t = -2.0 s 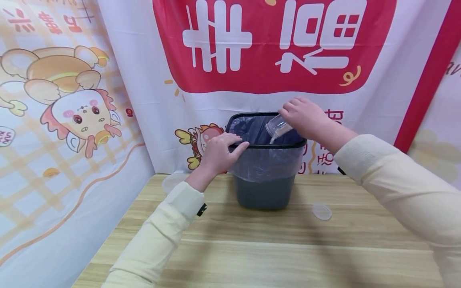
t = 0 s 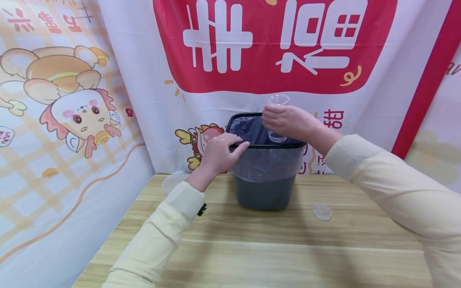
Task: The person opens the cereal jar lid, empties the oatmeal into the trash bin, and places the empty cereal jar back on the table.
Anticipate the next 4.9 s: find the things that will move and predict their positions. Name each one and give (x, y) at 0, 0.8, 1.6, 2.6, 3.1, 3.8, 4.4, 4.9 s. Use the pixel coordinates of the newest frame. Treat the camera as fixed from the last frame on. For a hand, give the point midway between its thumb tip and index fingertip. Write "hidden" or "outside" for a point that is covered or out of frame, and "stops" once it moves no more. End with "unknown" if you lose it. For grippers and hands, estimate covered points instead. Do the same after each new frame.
small clear plastic jar: (278, 118) (278, 117) (280, 107) (280, 102) (280, 99) (278, 115) (284, 112) (292, 107)
right hand: (274, 117) (275, 111) (276, 106) unknown

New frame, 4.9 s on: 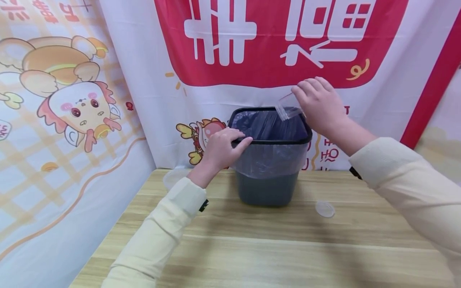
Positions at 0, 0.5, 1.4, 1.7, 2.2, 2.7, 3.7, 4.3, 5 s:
small clear plastic jar: (297, 102) (307, 102) (336, 117) (343, 131) (350, 150) (350, 165) (344, 185) stops
left hand: (245, 138) (245, 138) (245, 138) (245, 138) (245, 138) (245, 138) (245, 138) (245, 138) (238, 132)
right hand: (294, 101) (308, 105) (330, 125) (336, 135) (341, 153) (341, 167) (334, 186) (333, 186) (336, 189)

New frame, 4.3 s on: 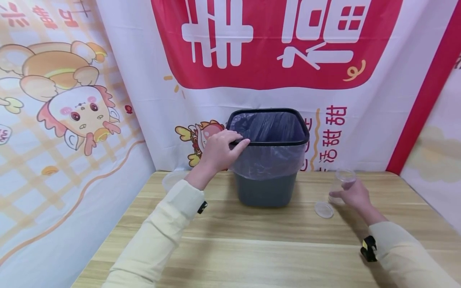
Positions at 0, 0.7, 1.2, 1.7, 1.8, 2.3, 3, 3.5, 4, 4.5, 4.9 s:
wide clear jar with oatmeal: (174, 184) (174, 184) (174, 184) (174, 184) (174, 184) (174, 184) (176, 194) (179, 193) (183, 192) (194, 196) (207, 200)
wide translucent screw lid: (174, 180) (174, 180) (174, 180) (174, 180) (174, 180) (174, 180) (175, 181) (175, 181) (180, 179) (195, 181) (210, 186)
left hand: (243, 140) (236, 134) (212, 136) (171, 152) (167, 156) (164, 179) (173, 189) (179, 190) (181, 191) (190, 196) (201, 200)
right hand: (332, 187) (335, 189) (338, 189) (341, 192) (339, 193) (332, 199) (302, 210) (285, 222) (278, 228) (273, 226) (269, 223)

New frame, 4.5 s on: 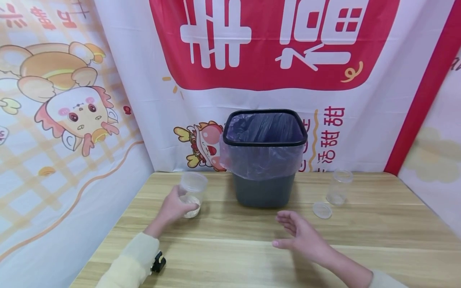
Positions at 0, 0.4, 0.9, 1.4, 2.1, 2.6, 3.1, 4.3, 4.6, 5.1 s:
wide clear jar with oatmeal: (192, 196) (204, 201) (226, 211) (244, 219) (259, 222) (261, 226) (260, 231) stops
wide translucent screw lid: (194, 182) (208, 187) (236, 199) (257, 207) (271, 210) (274, 213) (273, 217) (271, 215) (270, 214) (268, 211)
left hand: (189, 196) (199, 201) (219, 213) (239, 220) (251, 225) (254, 229) stops
right hand: (271, 226) (267, 224) (262, 218) (264, 209) (264, 208) (264, 211) (264, 215) (263, 212) stops

